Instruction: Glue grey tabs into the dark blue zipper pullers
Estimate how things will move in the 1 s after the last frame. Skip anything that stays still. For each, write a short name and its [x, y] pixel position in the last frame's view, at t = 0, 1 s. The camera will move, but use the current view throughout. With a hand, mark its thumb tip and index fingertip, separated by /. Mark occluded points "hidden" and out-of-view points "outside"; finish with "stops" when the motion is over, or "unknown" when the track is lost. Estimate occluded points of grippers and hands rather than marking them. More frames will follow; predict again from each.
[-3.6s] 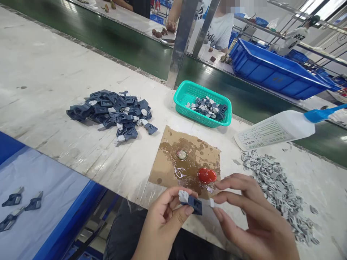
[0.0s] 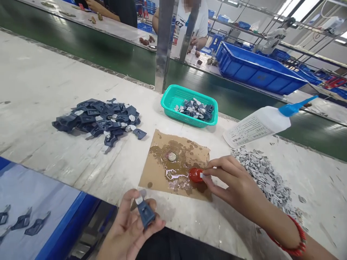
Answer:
dark blue zipper puller: [145, 212] [178, 203]
small grey tab: [202, 175] [203, 182]
left hand: [144, 212]/[138, 194] [179, 202]/[179, 194]
right hand: [205, 176]/[203, 175] [207, 185]/[204, 182]

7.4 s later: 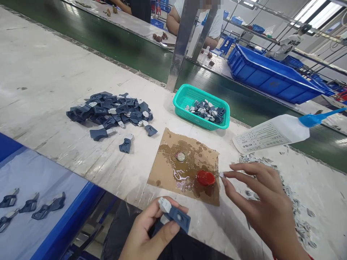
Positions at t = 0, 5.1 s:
right hand: [225, 181]/[223, 178] [231, 189]/[226, 186]

